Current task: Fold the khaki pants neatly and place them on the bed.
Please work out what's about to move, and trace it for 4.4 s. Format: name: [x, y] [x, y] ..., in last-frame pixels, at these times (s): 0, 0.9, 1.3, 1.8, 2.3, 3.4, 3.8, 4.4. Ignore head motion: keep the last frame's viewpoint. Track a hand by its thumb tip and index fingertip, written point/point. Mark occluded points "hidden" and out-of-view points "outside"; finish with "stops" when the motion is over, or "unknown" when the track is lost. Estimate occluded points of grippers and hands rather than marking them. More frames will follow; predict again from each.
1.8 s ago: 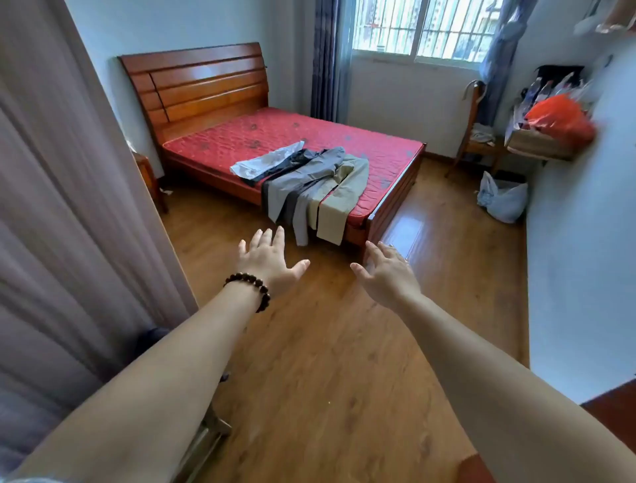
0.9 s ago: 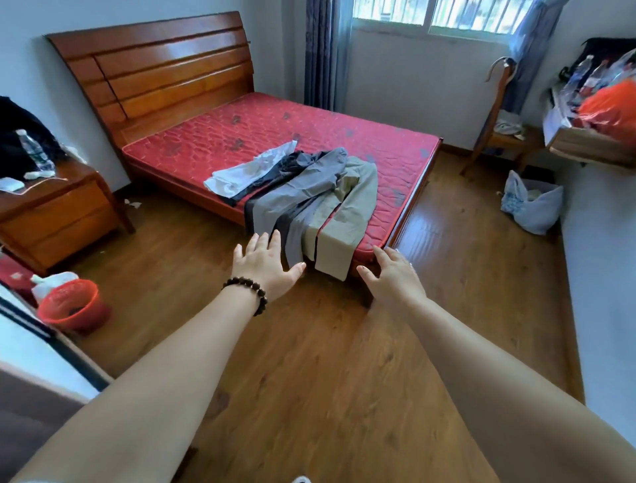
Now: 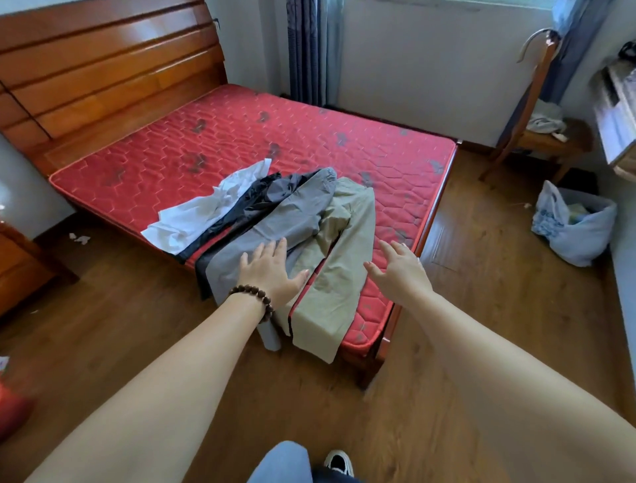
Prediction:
khaki pants: [340, 261] [340, 261] [340, 261] [340, 261] [351, 240] [347, 263] [355, 261] [362, 184]
left hand: [307, 267]/[283, 233] [311, 175]/[301, 161] [328, 176]/[318, 163] [357, 203]/[346, 188] [348, 209]/[350, 210] [353, 222]/[345, 209] [353, 217]/[357, 215] [361, 122]/[358, 112]
right hand: [366, 259]/[381, 237] [353, 182]/[367, 176] [364, 183]/[376, 179] [359, 202]/[374, 198] [365, 213]/[365, 213] [355, 223]/[367, 216] [363, 203]/[365, 220] [381, 133]/[377, 128]

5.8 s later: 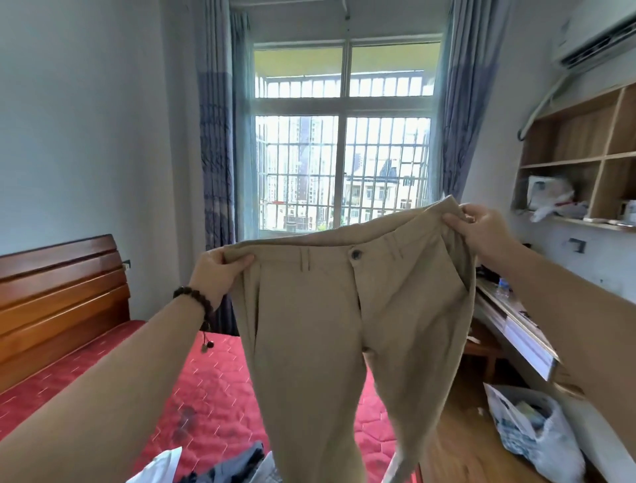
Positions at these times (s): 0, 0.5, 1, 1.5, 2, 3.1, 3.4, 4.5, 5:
khaki pants: [348, 339] [337, 355] [324, 342] [322, 331] [338, 384] outside outside outside outside
left hand: [254, 259]/[254, 252] [271, 253]/[273, 263] [322, 230]/[320, 238] [288, 217]/[285, 211] [287, 268]/[280, 259] unknown
right hand: [441, 214]/[443, 216] [405, 251]/[405, 261] [328, 258]/[312, 248] [357, 229]/[357, 223] [392, 312]/[393, 289] unknown

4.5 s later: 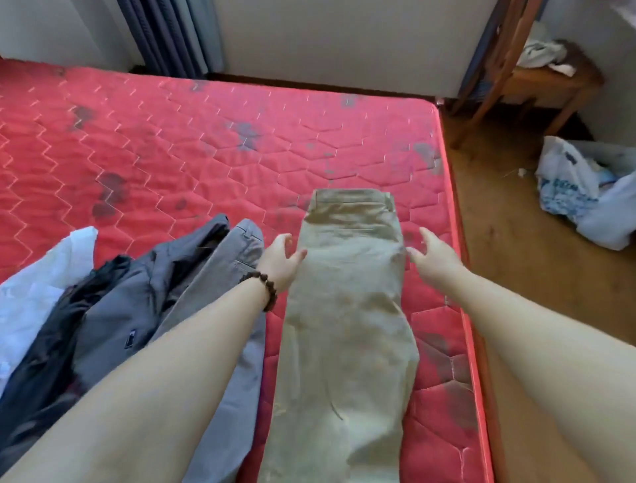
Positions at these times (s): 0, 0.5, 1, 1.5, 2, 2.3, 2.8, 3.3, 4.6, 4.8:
khaki pants: [344, 344] [344, 344] [344, 344] [344, 344] [344, 344] [344, 344] [344, 344] outside outside outside
left hand: [306, 250]/[292, 238] [347, 322]/[347, 291] [349, 257]/[348, 235] [345, 298]/[344, 272] [292, 471]/[287, 424] outside outside outside outside outside
right hand: [407, 248]/[419, 228] [357, 318]/[363, 293] [355, 259]/[357, 237] [347, 305]/[352, 284] [358, 467]/[373, 428] outside outside outside outside outside

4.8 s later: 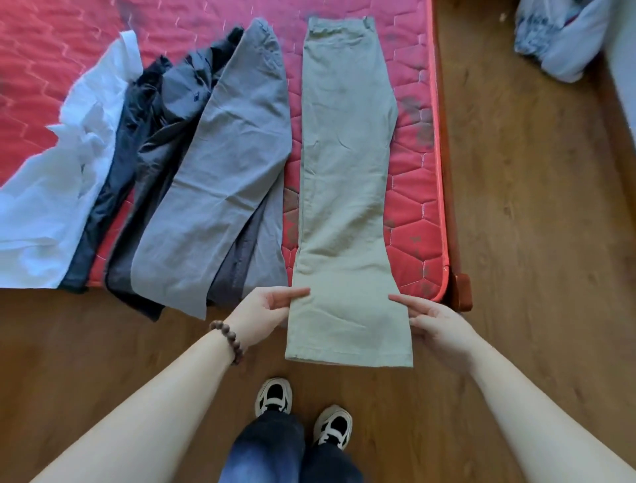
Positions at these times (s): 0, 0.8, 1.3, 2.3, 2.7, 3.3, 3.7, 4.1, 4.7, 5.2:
khaki pants: [346, 184] [346, 165] [345, 171] [344, 128] [347, 120] [348, 111] [348, 107] [348, 121] [347, 128] [348, 120]
left hand: [293, 307]/[312, 290] [314, 69]/[322, 91] [320, 73]/[321, 66] [303, 140]/[308, 144] [303, 153]/[311, 151] [310, 148]/[312, 146] [323, 148]/[322, 141] [322, 154]/[313, 164] [314, 107]/[315, 116] [318, 70]/[317, 74]
right hand: [406, 322]/[387, 301] [383, 75]/[376, 90] [371, 79]/[374, 69] [386, 143]/[385, 147] [379, 161]/[381, 161] [392, 153]/[392, 154] [385, 156]/[388, 159] [376, 157]/[388, 157] [368, 104]/[387, 96] [366, 68]/[369, 72]

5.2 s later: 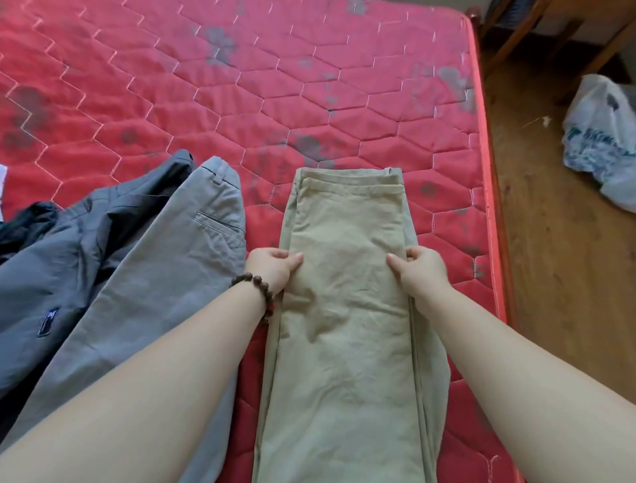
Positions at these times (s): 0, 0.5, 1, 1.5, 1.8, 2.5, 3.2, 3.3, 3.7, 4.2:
khaki pants: [348, 334] [350, 325] [350, 325] [350, 325] [350, 325] [350, 325] outside outside outside [334, 454]
left hand: [303, 251]/[301, 256] [339, 281]/[340, 247] [337, 228]/[332, 195] [339, 361]/[338, 317] [332, 471]/[329, 415] outside/[283, 452] outside outside outside [261, 379]/[265, 367]
right hand: [386, 253]/[390, 258] [341, 274]/[340, 243] [347, 217]/[353, 190] [346, 359]/[354, 317] [341, 462]/[348, 410] outside/[394, 461] outside outside outside [391, 383]/[388, 388]

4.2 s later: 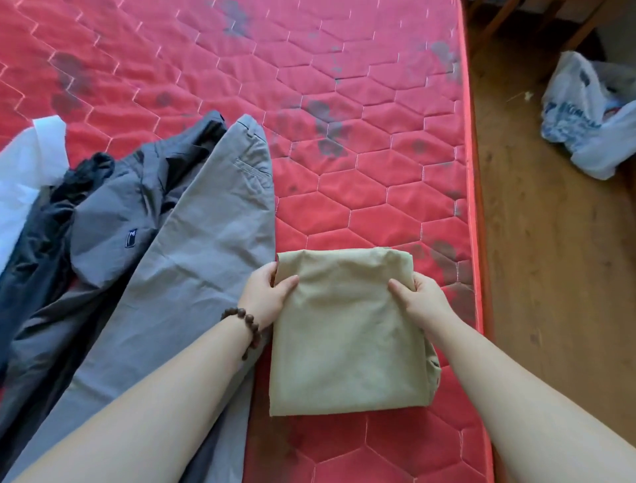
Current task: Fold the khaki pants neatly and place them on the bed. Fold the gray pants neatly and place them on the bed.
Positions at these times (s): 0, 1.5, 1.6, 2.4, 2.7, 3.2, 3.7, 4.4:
khaki pants: [348, 334] [345, 326] [345, 326] [404, 248] [411, 244] stops
light gray pants: [184, 284] [184, 284] [184, 284] [184, 284] [184, 284] [184, 284] [184, 284] [264, 323]
left hand: [296, 277]/[297, 271] [322, 359]/[316, 322] [318, 360]/[309, 322] [380, 266]/[378, 238] [395, 279]/[391, 246] [372, 305]/[360, 271] [160, 281]/[129, 241] [185, 227]/[179, 190]
right hand: [390, 281]/[387, 285] [362, 356]/[361, 321] [375, 345]/[383, 310] [440, 246]/[445, 225] [398, 276]/[405, 247] [401, 290]/[416, 265] [256, 292]/[265, 257] [249, 227]/[240, 228]

